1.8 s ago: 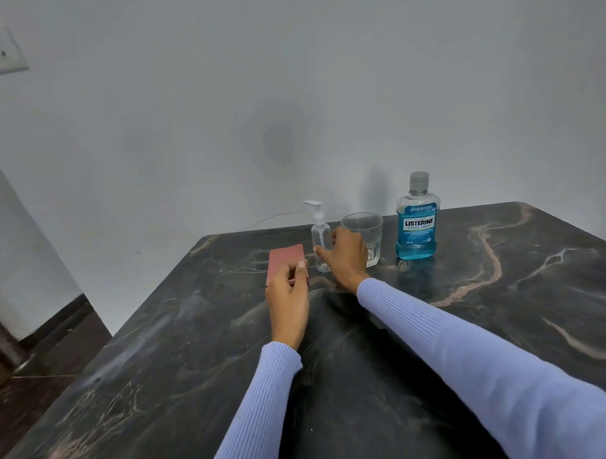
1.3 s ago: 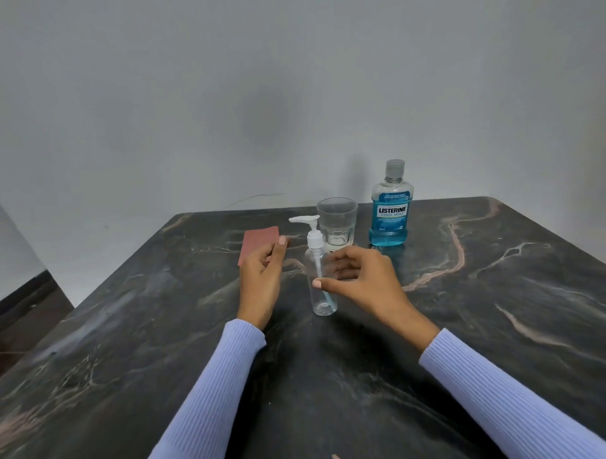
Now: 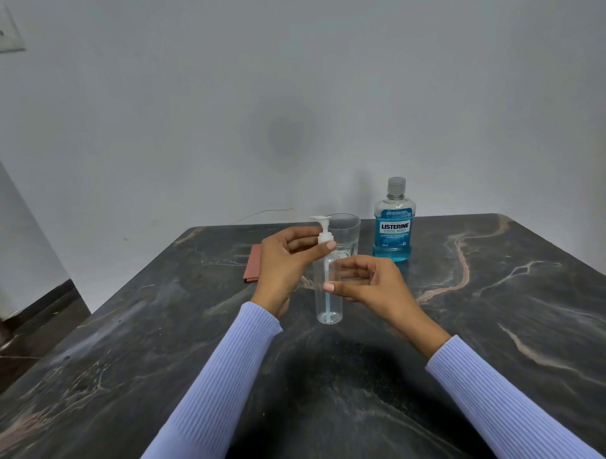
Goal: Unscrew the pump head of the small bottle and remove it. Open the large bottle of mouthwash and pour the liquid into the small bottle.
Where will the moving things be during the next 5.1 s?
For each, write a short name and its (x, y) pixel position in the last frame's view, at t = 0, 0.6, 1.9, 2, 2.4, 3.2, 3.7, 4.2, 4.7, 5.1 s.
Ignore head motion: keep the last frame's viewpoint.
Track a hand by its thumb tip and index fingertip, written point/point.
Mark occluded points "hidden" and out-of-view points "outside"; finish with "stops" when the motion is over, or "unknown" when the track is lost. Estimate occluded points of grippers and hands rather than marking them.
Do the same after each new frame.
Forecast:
white pump head with tube: (326, 238) (322, 231) (289, 284) (290, 285) (295, 288) (278, 292) stops
Listerine mouthwash bottle: (394, 225) (394, 225) (394, 225) (394, 225) (394, 225) (394, 225) (394, 225) (392, 229) (401, 266) (400, 271)
translucent mouthwash cap: (397, 186) (397, 186) (397, 186) (397, 186) (397, 186) (397, 186) (397, 186) (395, 188) (404, 214) (406, 217)
left hand: (334, 246)/(322, 231) (331, 238)/(322, 228) (298, 284)/(288, 287) (300, 284)/(290, 288) (299, 279)/(289, 285) (277, 214)/(283, 213) (344, 210)/(348, 206) (376, 231)/(378, 225) (385, 228)/(372, 203) (407, 219)/(403, 197)
right hand: (324, 287)/(331, 263) (326, 290)/(332, 264) (331, 300)/(334, 273) (331, 300)/(333, 273) (329, 306)/(332, 273) (359, 283)/(363, 263) (382, 243)/(424, 229) (373, 233)/(411, 224) (377, 276)/(418, 256) (382, 276)/(416, 260)

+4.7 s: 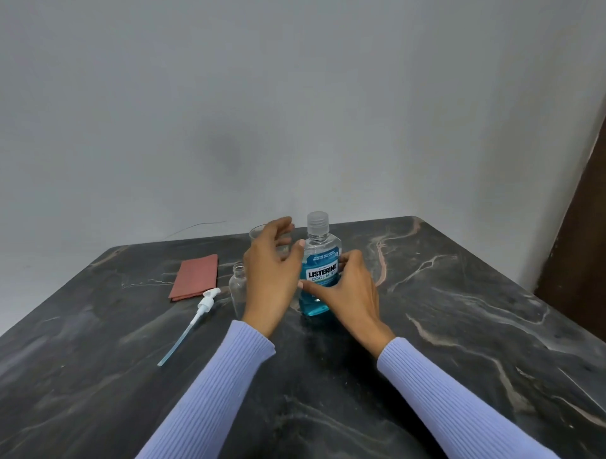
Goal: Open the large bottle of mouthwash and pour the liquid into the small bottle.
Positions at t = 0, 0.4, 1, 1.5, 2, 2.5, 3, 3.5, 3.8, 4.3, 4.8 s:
small clear plastic bottle: (238, 292) (238, 292) (238, 292) (238, 292) (238, 292) (238, 292) (238, 292) (238, 292) (233, 306) (231, 302) (228, 317)
Listerine mouthwash bottle: (320, 271) (319, 276) (314, 278) (311, 278) (313, 278) (309, 276) (309, 276) (309, 276) (303, 278) (289, 279) (276, 286)
translucent mouthwash cap: (318, 222) (317, 225) (309, 226) (302, 217) (305, 208) (339, 275) (360, 326) (361, 336) stops
left hand: (299, 237)/(287, 213) (318, 227)/(315, 207) (318, 228)/(311, 208) (315, 215)/(295, 200) (317, 203)/(298, 199) (330, 254)/(336, 268) (315, 284)/(319, 287) (232, 253)/(226, 255) (258, 284)/(233, 263) (256, 294)/(236, 276) (248, 314)/(238, 292)
right hand: (299, 283)/(336, 260) (302, 282)/(334, 264) (311, 279)/(333, 271) (309, 281)/(331, 271) (310, 276)/(335, 266) (335, 298)/(338, 258) (355, 333)/(359, 296) (315, 286)/(336, 252) (305, 271)/(324, 250) (304, 280)/(312, 248) (284, 281)/(282, 244)

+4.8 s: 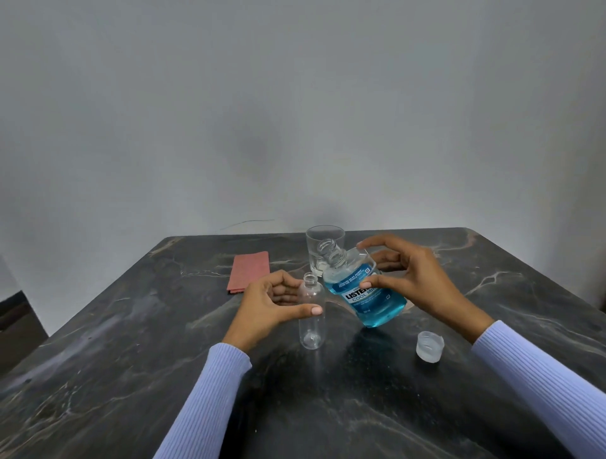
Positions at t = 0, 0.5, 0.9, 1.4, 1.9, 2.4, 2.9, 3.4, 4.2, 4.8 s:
Listerine mouthwash bottle: (363, 287) (367, 289) (373, 283) (375, 279) (375, 275) (376, 274) (376, 272) stops
right hand: (360, 283)/(357, 246) (364, 287)/(351, 251) (368, 276)/(351, 245) (370, 272)/(347, 242) (368, 270)/(342, 241) (367, 266)/(341, 239) stops

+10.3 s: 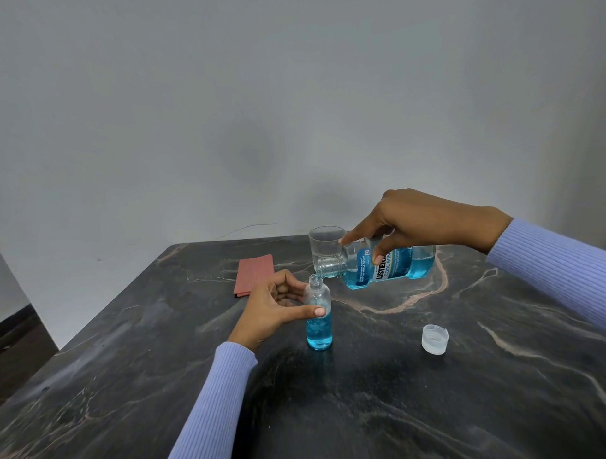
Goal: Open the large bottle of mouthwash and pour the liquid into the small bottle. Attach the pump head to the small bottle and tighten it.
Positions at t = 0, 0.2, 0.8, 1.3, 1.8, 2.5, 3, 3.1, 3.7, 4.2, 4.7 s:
Listerine mouthwash bottle: (381, 260) (380, 260) (380, 260) (381, 259) (380, 259) (382, 261) (389, 278) (387, 279) (367, 288) stops
right hand: (368, 254)/(338, 235) (367, 254)/(336, 234) (366, 254)/(336, 235) (366, 253)/(336, 234) (367, 251)/(336, 234) (368, 254)/(337, 235) (381, 268)/(356, 245) (384, 270)/(365, 241) (380, 287)/(381, 252) (391, 286)/(400, 255) (316, 339)/(324, 301)

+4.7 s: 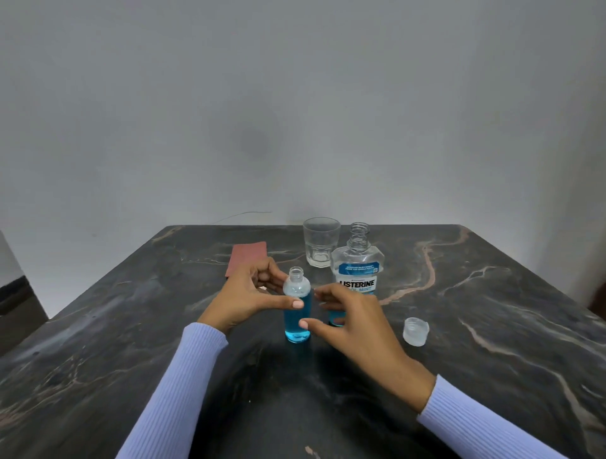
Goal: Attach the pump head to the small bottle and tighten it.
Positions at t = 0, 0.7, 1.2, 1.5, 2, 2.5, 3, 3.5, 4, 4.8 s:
white pump head with tube: hidden (257, 287) (261, 261) (251, 214) (263, 206) (279, 215) (293, 265) (288, 271) stops
left hand: (300, 304)/(288, 284) (268, 284)/(254, 288) (272, 256)/(264, 251) (253, 202)/(248, 196) (259, 198)/(257, 187) (278, 210)/(276, 196) (294, 262)/(289, 251) (305, 274)/(290, 258) (298, 280)/(289, 261) (298, 276)/(288, 261)
right hand: (299, 323)/(311, 287) (276, 320)/(287, 290) (276, 321)/(289, 290) (276, 323)/(287, 290) (275, 323)/(287, 288) (276, 322)/(287, 285) (277, 322)/(287, 283) stops

